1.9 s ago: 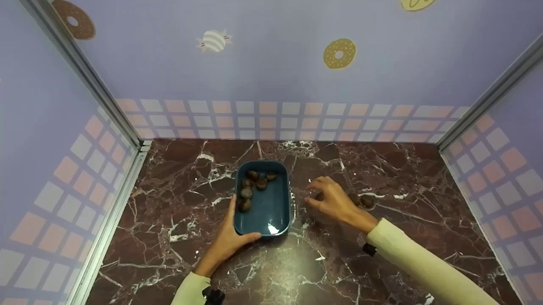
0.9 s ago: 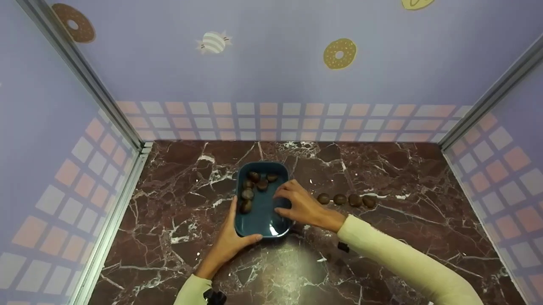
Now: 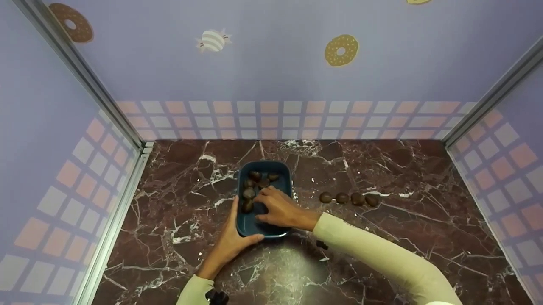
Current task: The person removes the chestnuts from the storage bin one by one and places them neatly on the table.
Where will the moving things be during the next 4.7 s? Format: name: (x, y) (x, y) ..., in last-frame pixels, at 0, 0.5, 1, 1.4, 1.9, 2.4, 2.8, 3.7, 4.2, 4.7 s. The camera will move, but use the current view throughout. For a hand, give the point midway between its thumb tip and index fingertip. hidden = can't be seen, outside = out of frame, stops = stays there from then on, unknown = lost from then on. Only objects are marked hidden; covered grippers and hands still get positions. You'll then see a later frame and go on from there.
brown chestnut: (248, 206) (248, 206) (250, 208) (265, 201) (286, 205) (305, 208) (316, 212) (329, 214) stops
right hand: (251, 207) (245, 202) (248, 206) (260, 200) (281, 203) (299, 206) (311, 209) (324, 211) (325, 209) (321, 201)

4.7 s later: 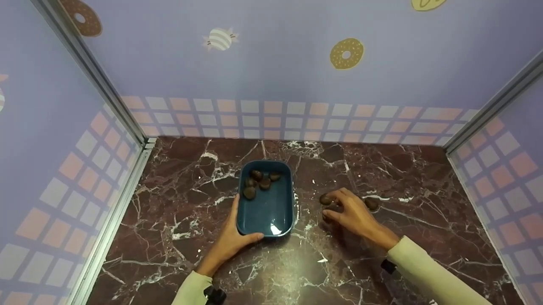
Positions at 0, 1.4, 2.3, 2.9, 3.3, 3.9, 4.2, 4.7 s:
brown chestnut: (249, 193) (249, 193) (249, 193) (248, 193) (248, 195) (248, 198) (252, 197) (266, 205)
right hand: (321, 202) (270, 189) (249, 191) (246, 189) (246, 192) (245, 195) (248, 195) (260, 201)

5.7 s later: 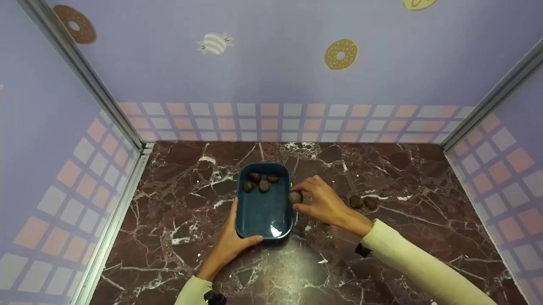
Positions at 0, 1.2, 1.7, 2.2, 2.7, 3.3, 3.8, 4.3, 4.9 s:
brown chestnut: (295, 197) (334, 219) (343, 219) (344, 218) (345, 217) hidden hidden hidden hidden
right hand: (291, 196) (330, 215) (340, 216) (341, 215) (339, 207) (319, 196) (301, 190) (291, 188) (278, 186)

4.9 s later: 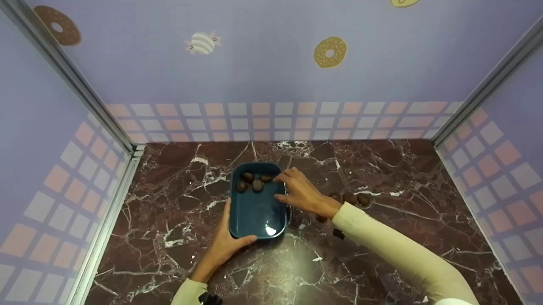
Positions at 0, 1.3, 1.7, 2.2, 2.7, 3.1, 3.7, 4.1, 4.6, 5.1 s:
brown chestnut: (257, 186) (257, 184) (258, 186) (265, 191) (280, 197) (301, 199) (329, 203) (341, 206) (351, 209) (354, 213)
right hand: (271, 185) (251, 181) (252, 184) (257, 189) (271, 194) (292, 197) (322, 201) (334, 203) (346, 205) (350, 208)

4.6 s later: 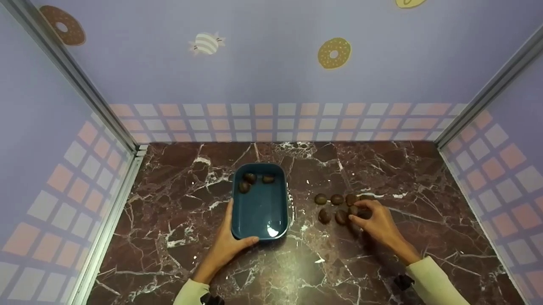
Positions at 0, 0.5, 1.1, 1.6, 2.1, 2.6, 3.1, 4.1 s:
right hand: (349, 207) (353, 210) (355, 212) (356, 202) (340, 193) (320, 189) (299, 186) (271, 181)

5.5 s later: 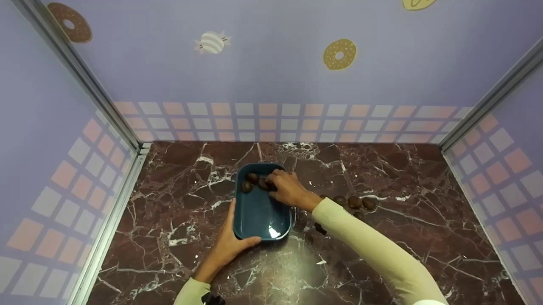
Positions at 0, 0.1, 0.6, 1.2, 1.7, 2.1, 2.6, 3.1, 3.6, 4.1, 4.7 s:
brown chestnut: (264, 184) (264, 184) (259, 188) (255, 193) (258, 196) (270, 193) (290, 196) (310, 199) (333, 206) (353, 207) (371, 210)
right hand: (265, 184) (264, 184) (260, 186) (255, 190) (256, 192) (268, 190) (287, 193) (308, 198) (330, 204) (350, 205) (368, 207)

